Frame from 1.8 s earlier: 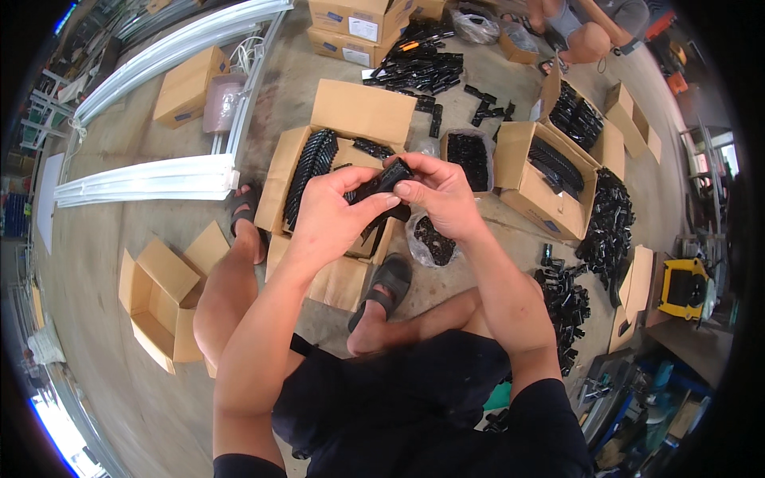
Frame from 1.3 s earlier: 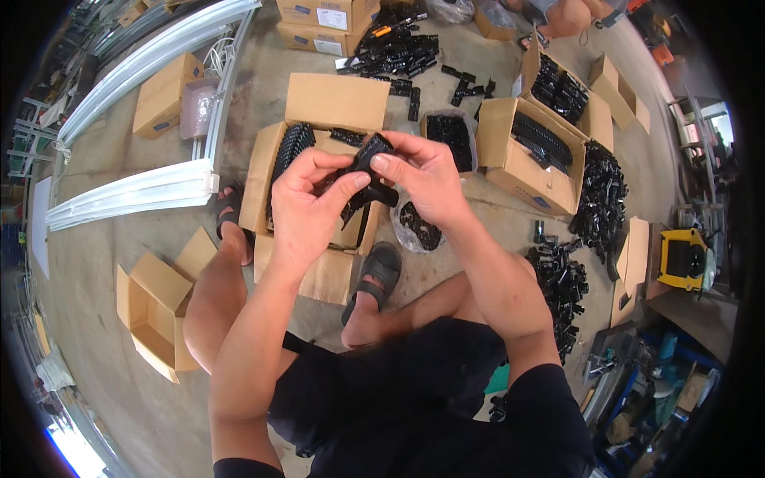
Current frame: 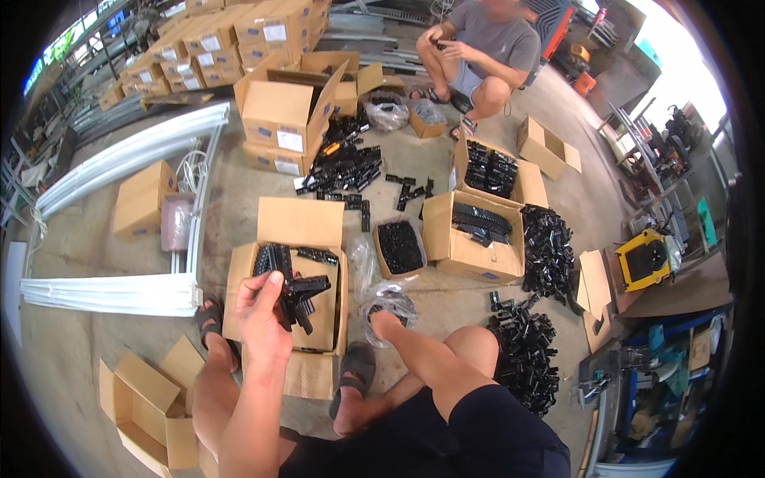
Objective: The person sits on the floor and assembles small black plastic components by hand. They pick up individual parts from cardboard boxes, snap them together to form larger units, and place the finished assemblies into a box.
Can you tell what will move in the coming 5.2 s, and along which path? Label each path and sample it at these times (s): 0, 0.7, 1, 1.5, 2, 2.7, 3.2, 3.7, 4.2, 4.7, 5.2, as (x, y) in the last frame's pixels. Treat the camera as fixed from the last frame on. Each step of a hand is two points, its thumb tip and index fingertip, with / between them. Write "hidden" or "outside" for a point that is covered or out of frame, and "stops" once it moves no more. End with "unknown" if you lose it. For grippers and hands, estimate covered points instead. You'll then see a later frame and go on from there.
black T-shaped pipe joint: (290, 290) (280, 290) (291, 289) (308, 295) (322, 290) (323, 293) (325, 279) (331, 280) stops
small dark nut: hidden hidden hidden (347, 265) (345, 268) (342, 270) (334, 279) hidden hidden hidden hidden
left hand: (273, 277)/(269, 276) (263, 275)/(259, 275) (270, 275)/(267, 273) (295, 283)/(289, 279) (311, 282)/(303, 279) (314, 283)/(306, 280) (324, 286)/(314, 284) (329, 286)/(321, 282) (330, 288)/(321, 284) stops
right hand: (375, 325)/(376, 324) (370, 322)/(375, 322) (348, 281)/(347, 279) (356, 266)/(347, 260) (349, 274)/(346, 263) (346, 276)/(343, 267) (339, 283)/(335, 281) (344, 279)/(338, 278) (343, 283)/(338, 282) stops

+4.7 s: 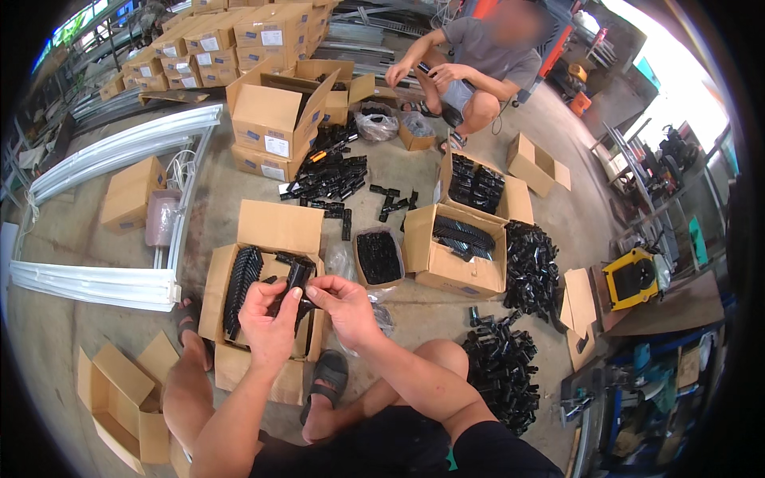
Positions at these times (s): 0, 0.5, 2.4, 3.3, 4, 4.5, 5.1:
black T-shaped pipe joint: (299, 288) (299, 288) hidden (275, 301) (302, 288) stops
right hand: (310, 289)/(306, 286) (311, 291)/(309, 289) (670, 268)/(664, 264) (287, 294)/(287, 291) (313, 294)/(315, 294) stops

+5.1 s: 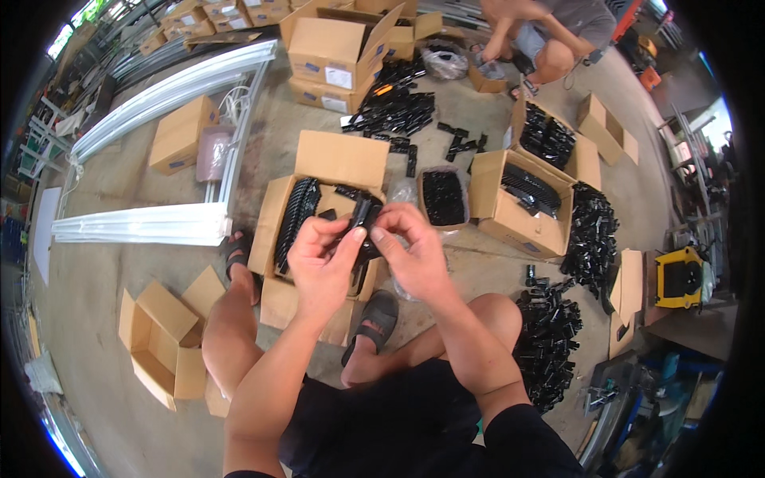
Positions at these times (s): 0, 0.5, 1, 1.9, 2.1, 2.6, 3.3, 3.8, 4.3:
black T-shaped pipe joint: (365, 226) (364, 228) (362, 226) (356, 237) (337, 234) (371, 218) (362, 245) (359, 247) (382, 264)
left hand: (357, 232)/(347, 226) (356, 234)/(346, 228) (352, 235)/(343, 229) (343, 225)/(337, 222) (326, 215)/(325, 217) (363, 258)/(358, 207) (363, 248)/(363, 231) (361, 258)/(359, 244) (375, 280)/(374, 272)
right hand: (377, 232)/(378, 231) (377, 234)/(376, 232) (375, 233)/(375, 231) (386, 232)/(385, 215) (368, 262)/(355, 229) (400, 218)/(394, 202) (375, 264)/(374, 234) (373, 269)/(373, 238) (377, 266)/(376, 240)

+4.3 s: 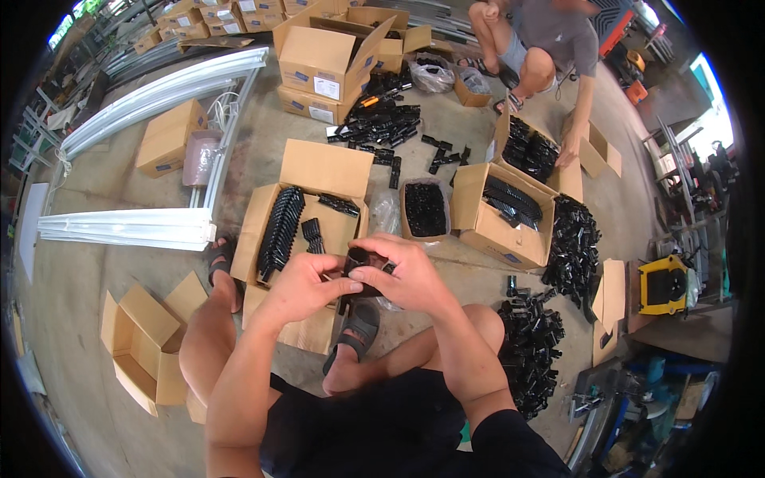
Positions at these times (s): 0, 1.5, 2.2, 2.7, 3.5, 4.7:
black T-shaped pipe joint: (362, 271) (367, 278) (364, 263) (342, 248) (313, 245) (296, 254)
left hand: (355, 288)/(354, 279) (362, 291)/(359, 268) (362, 276)/(362, 253) (345, 254)/(338, 235) (321, 255)/(309, 236) (290, 259)/(287, 235)
right hand: (358, 273)/(357, 248) (375, 278)/(370, 252) (372, 255)/(371, 229) (393, 251)/(398, 254) (387, 272)/(387, 269) (413, 228)/(417, 229)

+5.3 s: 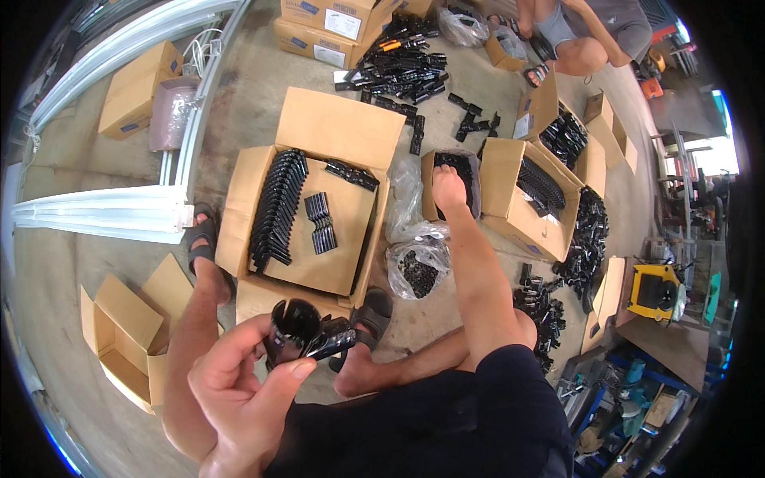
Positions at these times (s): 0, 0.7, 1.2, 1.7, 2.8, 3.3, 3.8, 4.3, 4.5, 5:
black T-shaped pipe joint: (305, 337) (342, 287) (262, 211) (277, 239) (399, 249) (385, 250) (411, 273) (427, 287) (412, 276) (374, 249)
left hand: (309, 365)/(279, 318) (345, 305)/(332, 274) (281, 215)/(281, 203) (274, 232)/(266, 206) (384, 267)/(381, 250) (380, 269)/(370, 249) (414, 295)/(405, 258) (410, 299)/(412, 279) (407, 284)/(400, 267) (370, 243)/(351, 234)
right hand: (438, 179)/(438, 175) (431, 190)/(431, 186) (397, 232)/(392, 221) (370, 307)/(361, 302) (409, 266)/(415, 256) (410, 254)/(420, 215) (437, 283)/(437, 235) (436, 296)/(448, 253) (455, 240)/(438, 218) (407, 260)/(408, 261)

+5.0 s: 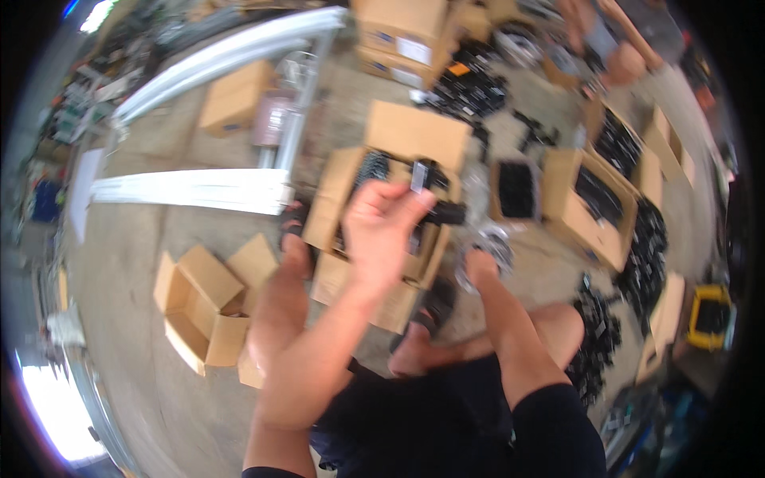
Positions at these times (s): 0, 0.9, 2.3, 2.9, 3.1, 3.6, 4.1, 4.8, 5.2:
black T-shaped pipe joint: (428, 201) (409, 194) (450, 207) (450, 209) (443, 210) (451, 210) (453, 208) (445, 212) (447, 212)
left hand: (425, 196)/(412, 189) (402, 185)/(393, 181) (450, 212)/(440, 197) (446, 216)/(436, 202) (439, 218)/(428, 203) (448, 217)/(438, 206) (450, 216)/(440, 206) (442, 218)/(431, 205) (443, 217)/(433, 205)
right hand: (470, 259)/(471, 262) (460, 224)/(458, 220) (469, 207)/(463, 203) (467, 220)/(470, 211) stops

